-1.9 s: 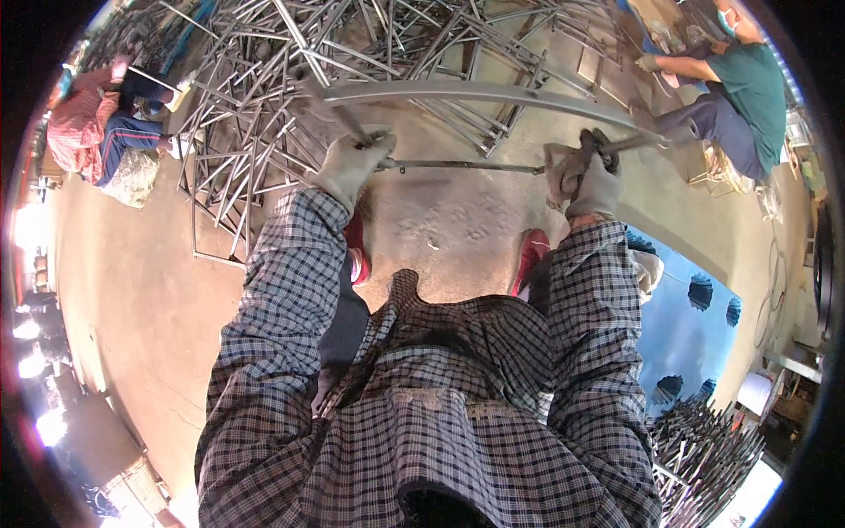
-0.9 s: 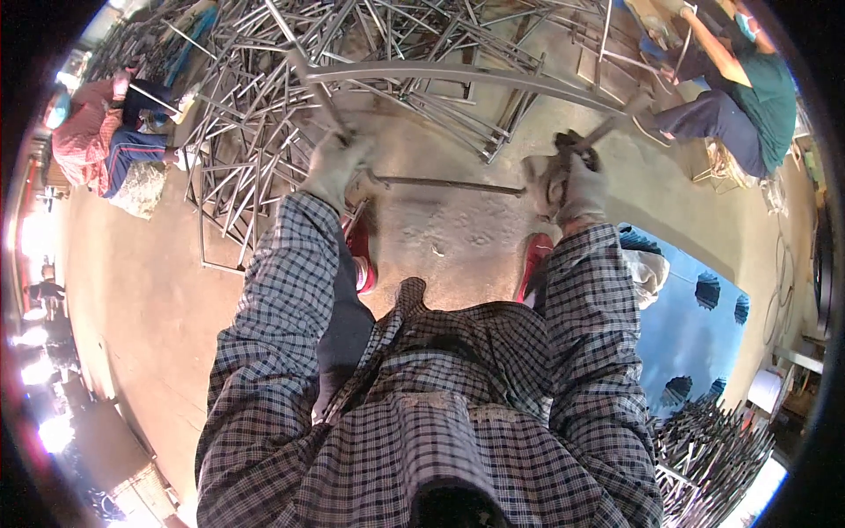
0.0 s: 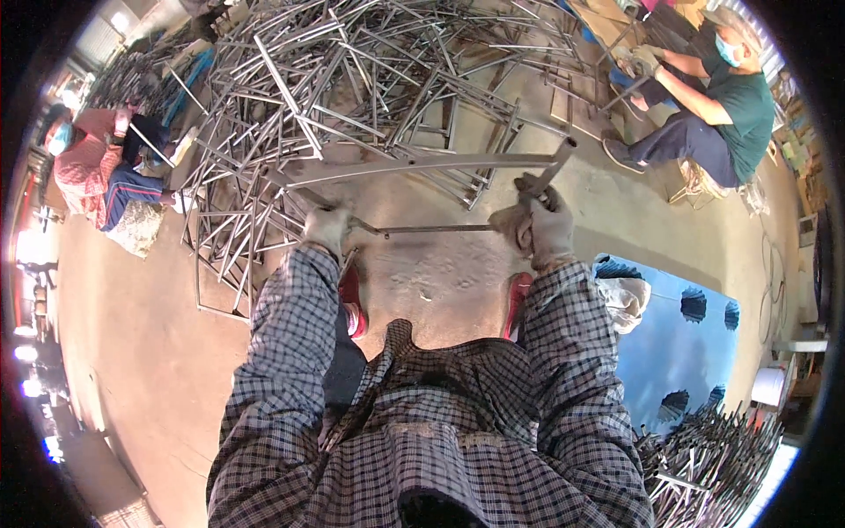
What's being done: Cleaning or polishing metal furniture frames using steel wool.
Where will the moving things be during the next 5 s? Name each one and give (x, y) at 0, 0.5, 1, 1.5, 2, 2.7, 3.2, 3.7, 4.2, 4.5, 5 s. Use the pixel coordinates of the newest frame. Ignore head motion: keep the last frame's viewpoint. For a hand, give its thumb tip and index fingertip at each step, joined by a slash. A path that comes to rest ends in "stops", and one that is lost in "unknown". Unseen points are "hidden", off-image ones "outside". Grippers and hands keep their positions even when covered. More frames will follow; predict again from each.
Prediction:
metal tube frame with curved crossbar: (422, 164) (431, 158) (455, 181) (443, 188) (449, 189) (454, 205) (478, 221) (464, 226) (435, 226) (429, 215) (443, 243)
brown rag: (512, 224) (513, 227) (531, 230) (508, 242) (579, 247) (586, 391) hidden hidden hidden hidden hidden
steel wool ball: hidden hidden hidden hidden hidden (598, 338) (602, 339) (557, 214) (442, 224) (436, 219) (414, 248)
left hand: (355, 203)/(349, 204) (352, 203)/(349, 200) (361, 209)/(356, 201) (360, 209)/(348, 211) (369, 210)/(351, 202) (373, 211)/(356, 187) (394, 230)/(381, 224) (398, 235)/(391, 235) (401, 241)/(402, 239) (399, 236)/(399, 231) (406, 247)/(402, 242)
right hand: (530, 193)/(529, 183) (534, 198)/(532, 187) (544, 196)/(546, 186) (525, 213)/(528, 207) (602, 240)/(607, 223) (610, 364)/(631, 367) (600, 338)/(606, 331) (578, 225)/(582, 200) (458, 238)/(464, 181) (461, 251)/(461, 204) (423, 256)/(413, 210)

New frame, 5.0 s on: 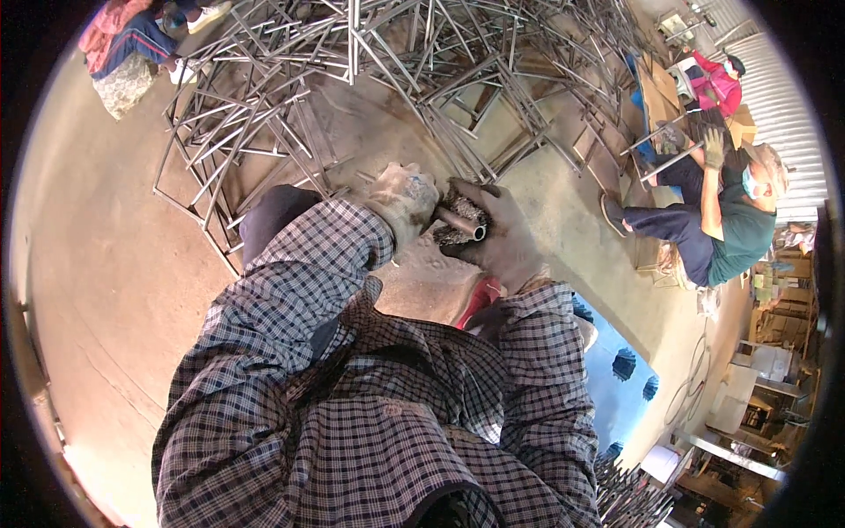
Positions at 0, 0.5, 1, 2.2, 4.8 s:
metal tube frame with curved crossbar: (459, 222) (462, 214) (450, 224) (440, 225) (445, 220)
steel wool ball: (459, 222) (479, 215) (450, 218) (436, 215) (472, 224)
right hand: (467, 234)/(468, 183) (476, 228)/(493, 205) (446, 232)/(459, 193) (463, 234)/(461, 213) (489, 244)/(494, 222)

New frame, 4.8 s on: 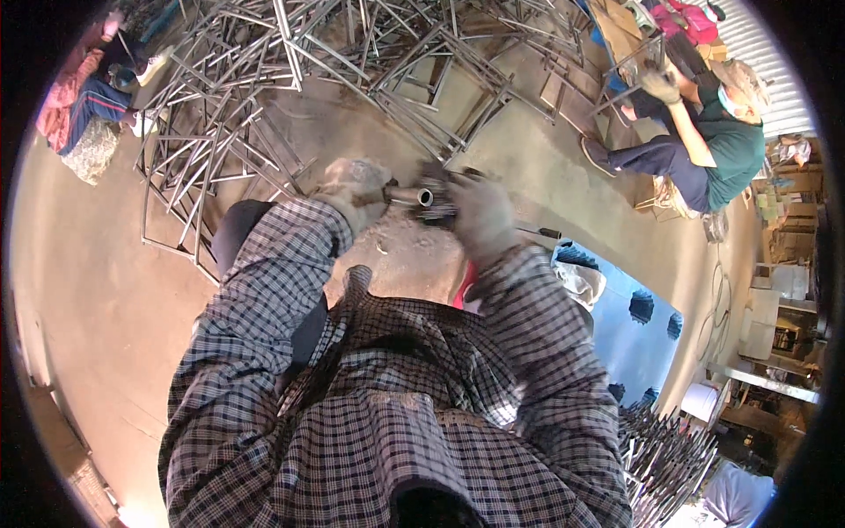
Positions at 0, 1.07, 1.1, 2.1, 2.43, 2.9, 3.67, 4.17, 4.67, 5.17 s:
metal tube frame with curved crossbar: (412, 197) (448, 163) (445, 155) (481, 254) (487, 239) (479, 197) (518, 294) (578, 261) (547, 249) (523, 251)
steel wool ball: (438, 194) (515, 238) (510, 241) (543, 239) (541, 225) (508, 216) (579, 230) (475, 252) (418, 231) (410, 251)
left hand: (383, 182)/(381, 179) (410, 147)/(388, 152) (411, 134)/(391, 138) outside outside (557, 291)/(561, 251) (338, 265)/(440, 253) (381, 231)/(454, 210) (290, 225)/(375, 241) (386, 265)/(413, 270)
right hand: (460, 211)/(463, 187) (540, 239)/(544, 230) (539, 241)/(534, 232) (585, 242)/(564, 208) (582, 252)/(564, 217) (528, 222)/(499, 204) (606, 255)/(588, 211) (531, 233)/(505, 212) (455, 219)/(453, 215) (445, 227)/(438, 215)

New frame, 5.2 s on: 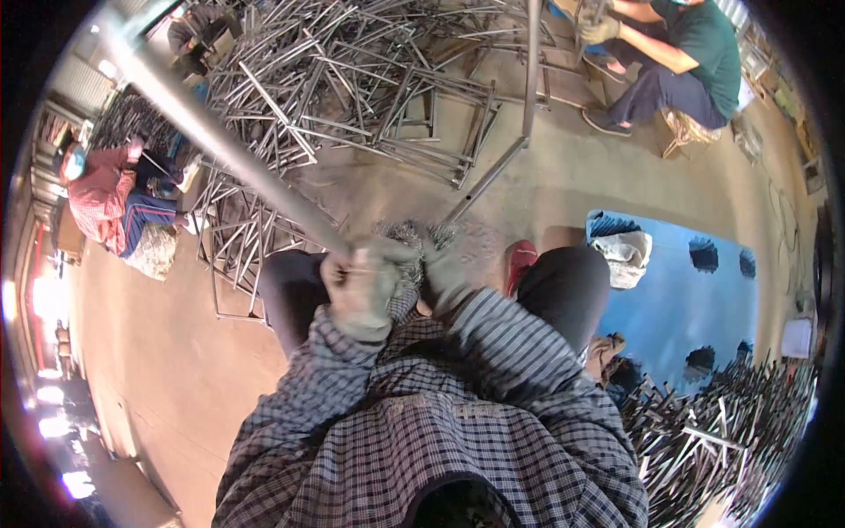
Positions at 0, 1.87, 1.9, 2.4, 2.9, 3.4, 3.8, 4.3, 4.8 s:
metal tube frame with curved crossbar: (462, 209) (486, 220) (481, 229) (469, 242) (480, 240) (435, 281) (400, 259) (427, 241) (487, 234)
steel wool ball: (409, 257) (409, 268) (399, 275) (391, 288) (402, 281) (441, 239) (517, 202) (513, 217) (415, 236)
left hand: (335, 251)/(379, 258) (265, 246)/(312, 241) (263, 250)/(311, 248) (236, 251)/(291, 251) (253, 256)/(300, 273) (256, 251)/(301, 272) (304, 249)/(333, 242) (346, 270)/(337, 256) (406, 255)/(402, 249)
right hand: (428, 226)/(426, 220) (431, 236)/(449, 214) (437, 233)/(451, 213) (424, 245)/(436, 220) (444, 243)/(437, 233) (474, 226)/(467, 219) (549, 185)/(512, 178) (532, 203)/(505, 197) (445, 220)/(440, 220)

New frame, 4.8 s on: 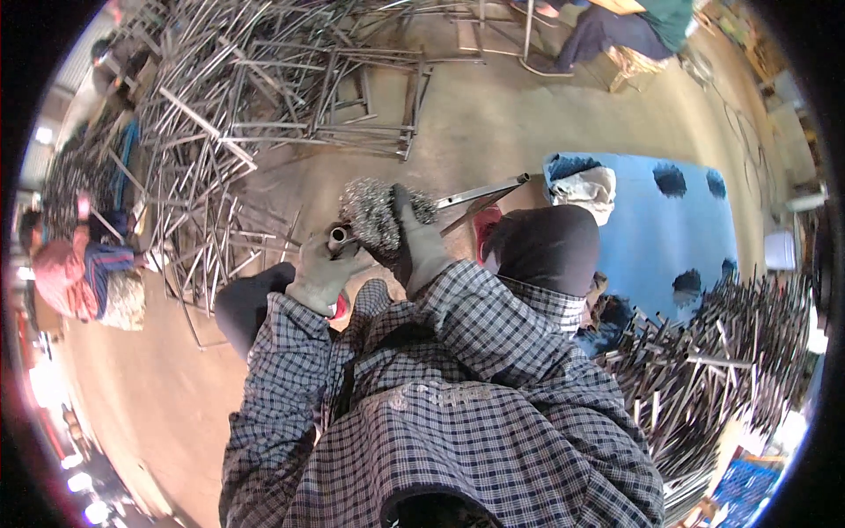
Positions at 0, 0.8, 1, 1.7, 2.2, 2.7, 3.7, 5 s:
metal tube frame with curved crossbar: (456, 199) (418, 185) (407, 174) (387, 137) (399, 153) (371, 161) (358, 213) (393, 191)
brown rag: (595, 297) (595, 297) (595, 297) (607, 298) (615, 299) (606, 273) (279, 241) (374, 191)
steel wool ball: (379, 214) (451, 184) (435, 192) (591, 189) (575, 176) stops
left hand: (373, 235)/(367, 231) (359, 191)/(359, 184) (347, 181)/(350, 171) (316, 178)/(312, 168) (311, 193)/(304, 181) (293, 204)/(290, 193) (359, 225)/(356, 195) (391, 205)/(388, 169)
right hand: (407, 191)/(402, 192) (462, 181)/(457, 185) (458, 193)/(473, 188) (606, 209)/(614, 200) (575, 281)/(604, 280) (622, 269)/(614, 259) (353, 236)/(330, 189) (390, 207)/(396, 176)

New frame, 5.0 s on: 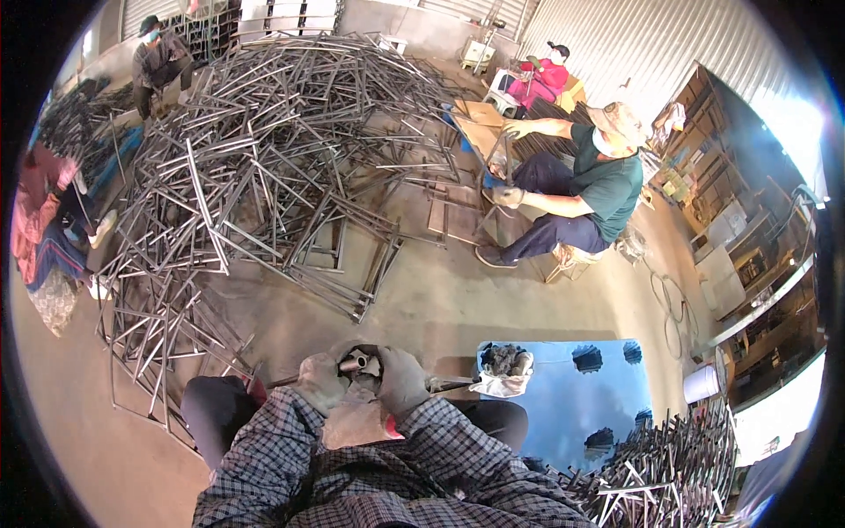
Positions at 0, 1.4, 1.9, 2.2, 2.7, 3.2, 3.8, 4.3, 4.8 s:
metal tube frame with curved crossbar: (357, 363) (346, 371) (347, 370) (326, 359) (319, 362) (291, 347) (302, 332) (268, 337) (273, 340)
brown rag: (367, 375) (406, 387) (407, 390) (388, 384) (274, 399) (281, 352) (295, 306) (306, 357) (283, 353)
left hand: (351, 373)/(354, 343) (312, 363)/(313, 343) (298, 365)/(309, 348) (282, 355)/(255, 321) (307, 353)/(310, 341) (282, 352)/(283, 332) (289, 340)/(288, 336) (255, 341)/(259, 318) (250, 350)/(255, 328)
right hand: (356, 377)/(362, 352) (397, 386)/(401, 369) (397, 388)/(399, 369) (390, 370)/(395, 366) (346, 365)/(340, 339) (319, 322)/(319, 320) (326, 283)/(328, 286) (309, 347)/(313, 329) (303, 342)/(304, 331)

